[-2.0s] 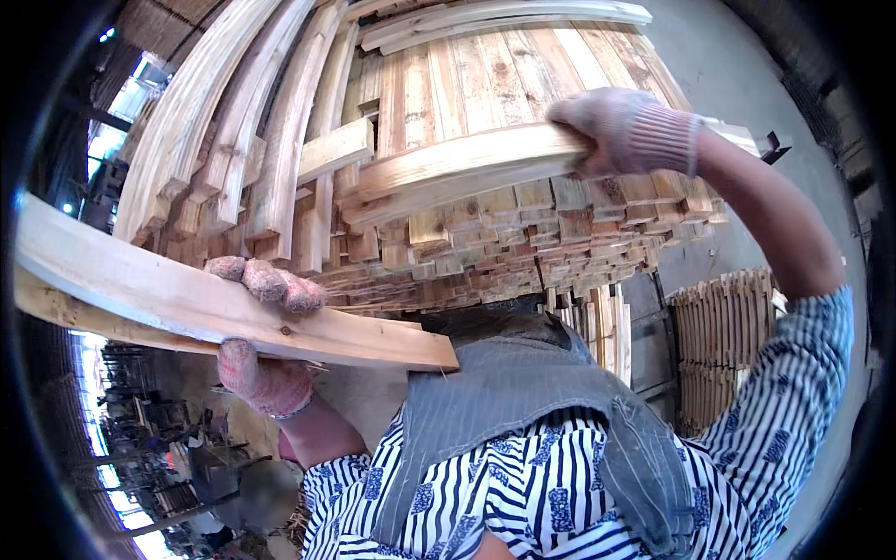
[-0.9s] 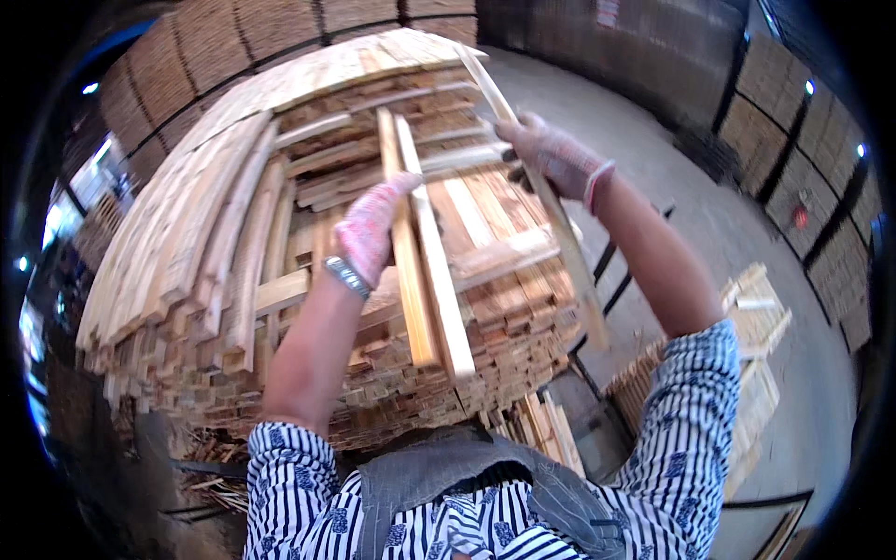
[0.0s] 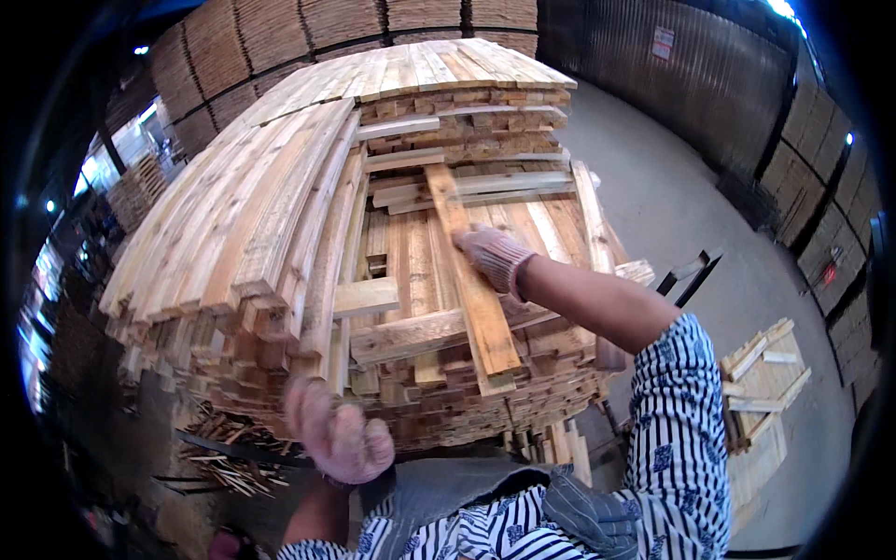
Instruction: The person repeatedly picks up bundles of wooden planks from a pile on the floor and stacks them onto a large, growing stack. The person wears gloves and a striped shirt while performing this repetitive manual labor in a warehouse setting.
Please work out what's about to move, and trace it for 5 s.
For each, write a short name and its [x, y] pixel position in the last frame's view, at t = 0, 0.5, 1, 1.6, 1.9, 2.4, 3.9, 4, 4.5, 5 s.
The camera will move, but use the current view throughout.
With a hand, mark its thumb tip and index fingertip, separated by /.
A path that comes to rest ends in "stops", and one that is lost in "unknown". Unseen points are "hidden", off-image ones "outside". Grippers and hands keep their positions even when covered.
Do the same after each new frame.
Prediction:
pair of long wooden planks: [470, 273] [363, 277] [363, 277] [363, 277] [363, 277] hidden hidden hidden hidden hidden
narrow pale wooden plank: [595, 231] [595, 231] [535, 265] [407, 266] [412, 308] hidden hidden hidden hidden hidden
bundle of wooden planks: hidden hidden hidden hidden hidden [571, 495] [524, 492] [523, 492] [512, 484] [506, 488]
left hand: [376, 429]/[350, 398] [332, 389]/[302, 351] [338, 391]/[312, 356] [388, 428]/[397, 403] [441, 457]/[468, 444] [474, 468]/[480, 466] [487, 470]/[485, 482] [491, 484]/[486, 480] [477, 472]/[474, 471] [476, 459]/[479, 474]
right hand: [454, 250]/[455, 242] [407, 224]/[437, 209] [497, 228]/[509, 217] [414, 219]/[433, 198] [640, 361]/[659, 339] outside [544, 494]/[540, 501] [544, 490]/[537, 499] [531, 487]/[529, 494] [513, 486]/[515, 487]

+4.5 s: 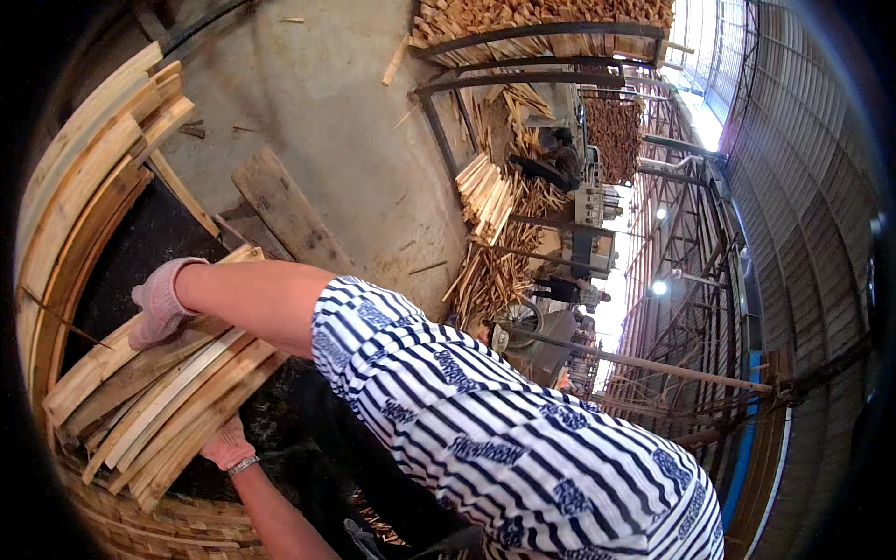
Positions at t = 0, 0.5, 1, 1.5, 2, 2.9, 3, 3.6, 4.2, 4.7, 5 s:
bundle of wooden planks: [168, 385] [199, 418] [254, 511] [249, 546] outside outside outside outside outside hidden hidden
left hand: [194, 406]/[191, 393] [190, 443]/[197, 409] [267, 539]/[252, 493] [242, 510]/[239, 445] [291, 559]/[287, 504] [284, 540]/[281, 498] [284, 540]/[283, 497] [289, 541]/[291, 506] outside/[354, 537] unknown
right hand: [140, 348]/[149, 305] [188, 425]/[168, 375] [228, 506]/[212, 440] [226, 488]/[214, 440] [273, 544]/[244, 478] [287, 548]/[238, 477] [286, 548]/[239, 473] [311, 536]/[301, 497] [377, 559]/[336, 504] unknown

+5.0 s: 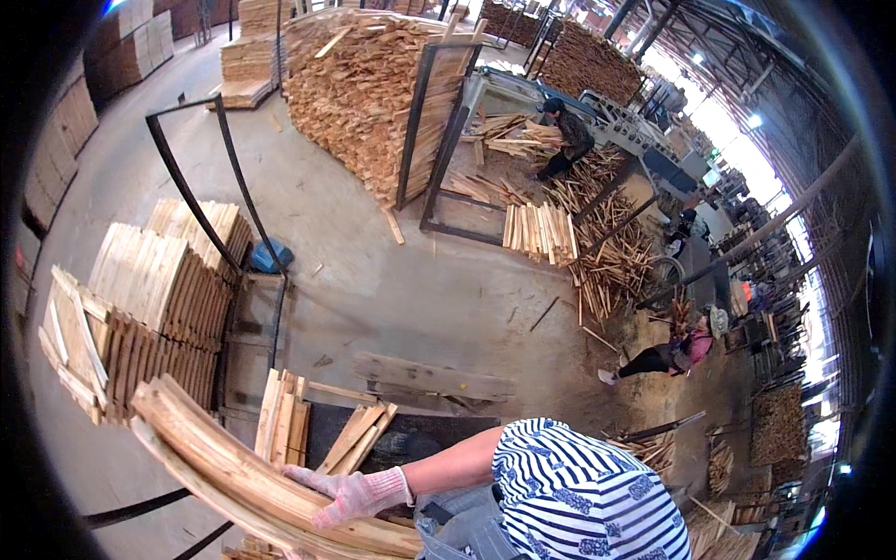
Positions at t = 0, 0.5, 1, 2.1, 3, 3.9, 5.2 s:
bundle of wooden planks: [259, 483] [209, 523] [176, 537] [178, 527] hidden hidden hidden
left hand: [288, 547]/[284, 526] [265, 519]/[257, 496] [248, 519]/[241, 491] outside unknown
right hand: [317, 525]/[284, 472] outside/[237, 501] outside/[213, 508] [280, 525]/[238, 491] unknown

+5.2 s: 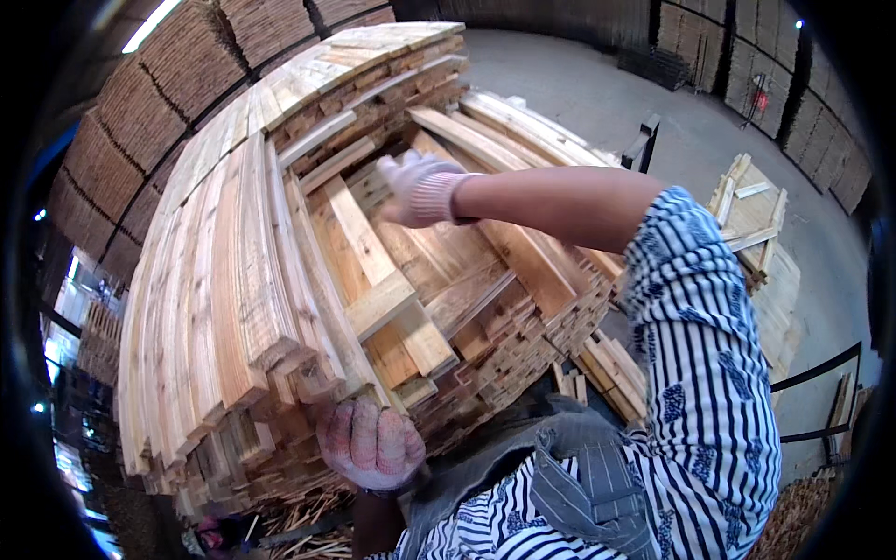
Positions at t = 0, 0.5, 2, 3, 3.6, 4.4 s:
reddish wooden plank: hidden [530, 169] hidden [529, 172] [414, 260] [434, 262]
left hand: [401, 428]/[385, 435] [414, 415]/[399, 433] [424, 421]/[405, 397] [337, 418]/[359, 446] [335, 421]/[351, 444] [329, 398]/[357, 434]
right hand: [392, 204]/[399, 166] [490, 163]/[478, 138] [478, 170]/[464, 137] [488, 161]/[486, 112] [414, 190]/[415, 169] [407, 218]/[416, 205]

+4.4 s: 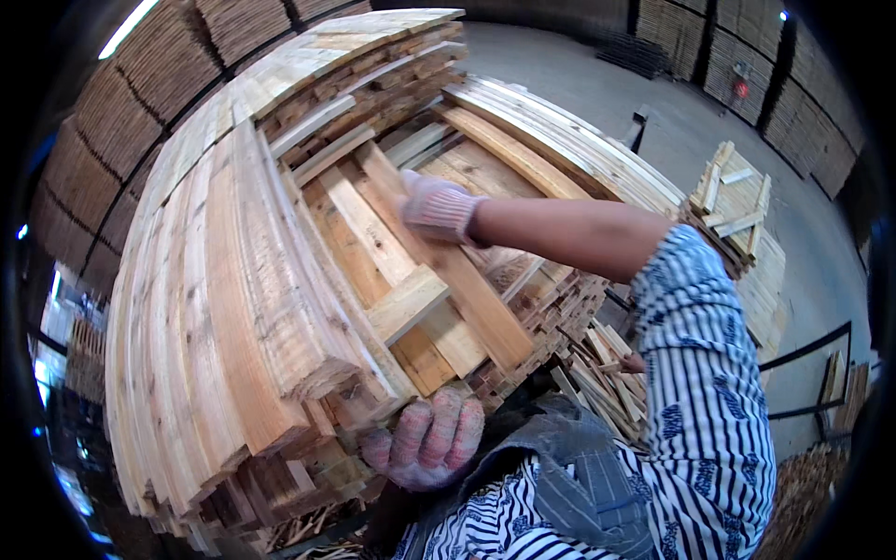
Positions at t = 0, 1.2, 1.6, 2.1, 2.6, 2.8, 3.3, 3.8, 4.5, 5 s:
knotty tan wooden planks: hidden [551, 171] [550, 176] [549, 170] [528, 164] [523, 183] [460, 242] [463, 229] [469, 241] [469, 241]
light wooden plank: hidden hidden hidden hidden hidden hidden [553, 125] [553, 125] [497, 185] [486, 208]
light wooden plank: hidden hidden hidden hidden hidden hidden [582, 119] [582, 119] [559, 137] [541, 151]
left hand: [358, 421]/[394, 457] [366, 426]/[388, 455] [374, 430]/[394, 457] [371, 448]/[395, 471] [379, 463]/[392, 477] [381, 467]/[392, 472] [362, 433]/[390, 463] [463, 416]/[449, 413] [452, 413]/[445, 424] [474, 455]/[462, 468]
right hand: [405, 214]/[412, 201] [520, 152]/[511, 119] [525, 155]/[513, 123] [506, 132]/[507, 120] [470, 154]/[463, 135] [463, 137]/[468, 152] [418, 209]/[431, 173] [418, 191]/[431, 165] [464, 150]/[464, 167] [472, 150]/[470, 128]

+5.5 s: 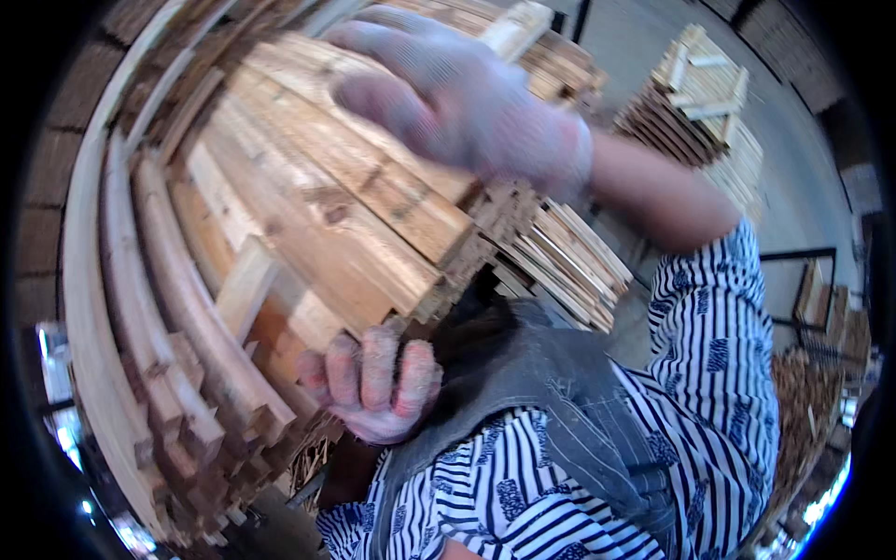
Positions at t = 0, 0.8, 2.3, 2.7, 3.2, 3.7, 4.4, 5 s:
bundle of short wooden planks: hidden hidden [524, 331] [515, 332] [514, 329] [509, 343] [519, 367] [520, 376]
left hand: [380, 342]/[369, 361] [492, 372]/[508, 337] [510, 318]/[510, 318] [508, 316]/[514, 322] [511, 327]/[507, 322] [498, 328]/[497, 337] [516, 350]/[514, 365] [519, 344]/[518, 357]
right hand: [344, 121]/[343, 45] [507, 337]/[507, 330] [551, 344]/[554, 346] [528, 338]/[535, 337] [533, 325]/[536, 332] [528, 321]/[525, 332] [521, 358]/[525, 360] [533, 338]/[514, 358]

